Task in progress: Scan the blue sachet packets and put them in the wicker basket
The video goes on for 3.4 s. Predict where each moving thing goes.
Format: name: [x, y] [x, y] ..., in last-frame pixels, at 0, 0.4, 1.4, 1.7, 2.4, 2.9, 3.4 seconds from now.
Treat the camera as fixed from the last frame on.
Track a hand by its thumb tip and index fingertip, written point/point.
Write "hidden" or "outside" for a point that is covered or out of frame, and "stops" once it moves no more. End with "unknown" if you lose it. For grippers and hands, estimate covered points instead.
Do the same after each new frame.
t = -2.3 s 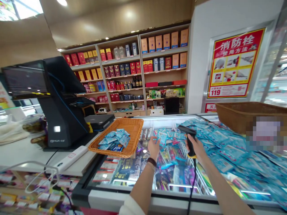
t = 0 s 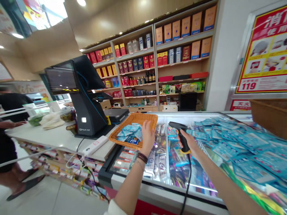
black and yellow barcode scanner: [181, 133] [222, 136] [196, 138] [195, 139] [193, 141] [185, 134] [172, 133]
blue sachet packet: hidden [190, 133] [170, 130] [171, 128] [171, 128] [163, 122] hidden
left hand: [153, 130]/[152, 122] [193, 135]/[191, 129] [173, 131]/[170, 129] [173, 130]/[170, 128] [173, 130]/[170, 127] [165, 124]/[162, 123] unknown
right hand: [179, 129]/[179, 135] [220, 131]/[214, 134] [193, 135]/[193, 142] unknown

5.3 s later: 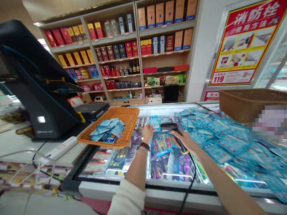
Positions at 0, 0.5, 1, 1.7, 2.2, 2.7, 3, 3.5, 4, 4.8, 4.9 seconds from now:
black and yellow barcode scanner: [174, 132] [174, 132] [165, 123] [145, 122] [213, 124] [197, 124] [189, 124] [191, 127] [173, 128] [171, 130] [171, 130]
blue sachet packet: [154, 122] [154, 122] [142, 116] [117, 125] hidden hidden hidden hidden hidden hidden hidden
left hand: [154, 123]/[153, 126] [154, 123]/[153, 125] [140, 118]/[140, 120] [120, 124]/[115, 115] [194, 137]/[192, 125] [206, 141]/[204, 130] [176, 130]/[176, 131] [172, 131]/[170, 130] unknown
right hand: [170, 130]/[173, 137] [171, 130]/[172, 136] [161, 120]/[162, 126] [140, 117]/[144, 124] [208, 118]/[207, 124] unknown

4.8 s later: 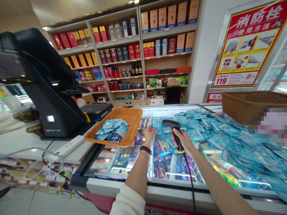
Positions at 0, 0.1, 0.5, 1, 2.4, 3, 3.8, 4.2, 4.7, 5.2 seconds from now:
black and yellow barcode scanner: [174, 131] [175, 131] [168, 125] [145, 123] [182, 128] [175, 133] [176, 134] [176, 134] [164, 121] [138, 123]
blue sachet packet: [157, 123] [157, 123] [150, 119] [110, 125] hidden hidden hidden hidden hidden hidden
blue sachet packet: hidden hidden hidden hidden [160, 130] [157, 126] [157, 125] [157, 125] [138, 119] [108, 125]
left hand: [157, 125]/[154, 124] [157, 125]/[154, 124] [151, 121]/[149, 122] [116, 126]/[111, 121] [163, 133]/[157, 130] [160, 128]/[156, 132] [159, 129]/[156, 131] [159, 129]/[155, 132] [140, 121]/[138, 122] [115, 124]/[107, 118]
right hand: [172, 128]/[171, 133] [172, 128]/[171, 133] [165, 122]/[166, 127] [140, 118]/[144, 124] [179, 124]/[180, 129] [173, 130]/[173, 136] [174, 131]/[173, 136] [174, 130]/[173, 136] [159, 117]/[161, 122] [133, 118]/[138, 124]

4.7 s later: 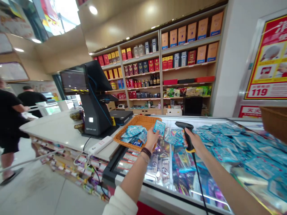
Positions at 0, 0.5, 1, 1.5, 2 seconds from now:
black and yellow barcode scanner: [187, 133] [160, 131] [206, 139] [216, 149] [207, 152]
blue sachet packet: [159, 127] [132, 130] hidden hidden hidden
left hand: [161, 130]/[159, 130] [139, 130]/[131, 123] [186, 148]/[184, 140] [189, 147]/[180, 136] unknown
right hand: [182, 128]/[184, 134] [156, 126]/[160, 132] [201, 133]/[202, 138] [213, 143]/[210, 148] [206, 148]/[206, 156]

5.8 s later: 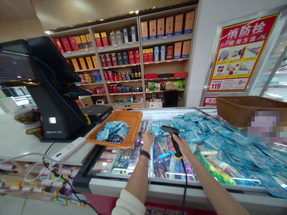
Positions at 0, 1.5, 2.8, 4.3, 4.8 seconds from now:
black and yellow barcode scanner: [174, 137] [139, 126] [177, 134] [175, 137] [168, 122]
blue sachet packet: [155, 129] [108, 126] hidden hidden hidden
blue sachet packet: hidden hidden hidden [155, 129] [139, 119]
left hand: [154, 133]/[154, 132] [109, 128]/[105, 125] unknown
right hand: [172, 134]/[170, 138] [135, 121]/[138, 128] [175, 130]/[174, 136] [173, 134]/[171, 139] [166, 118]/[166, 122]

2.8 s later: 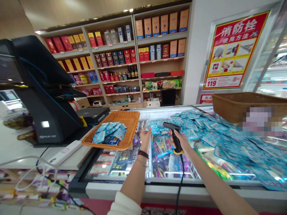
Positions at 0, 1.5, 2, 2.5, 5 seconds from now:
black and yellow barcode scanner: [174, 133] [172, 136] [165, 121] [143, 122] [172, 136]
blue sachet packet: hidden [153, 129] [136, 119] [107, 123] hidden
right hand: [172, 129]/[172, 135] [170, 133]/[169, 138] [163, 117]/[163, 122] [139, 118]/[141, 123] [170, 132]/[168, 136]

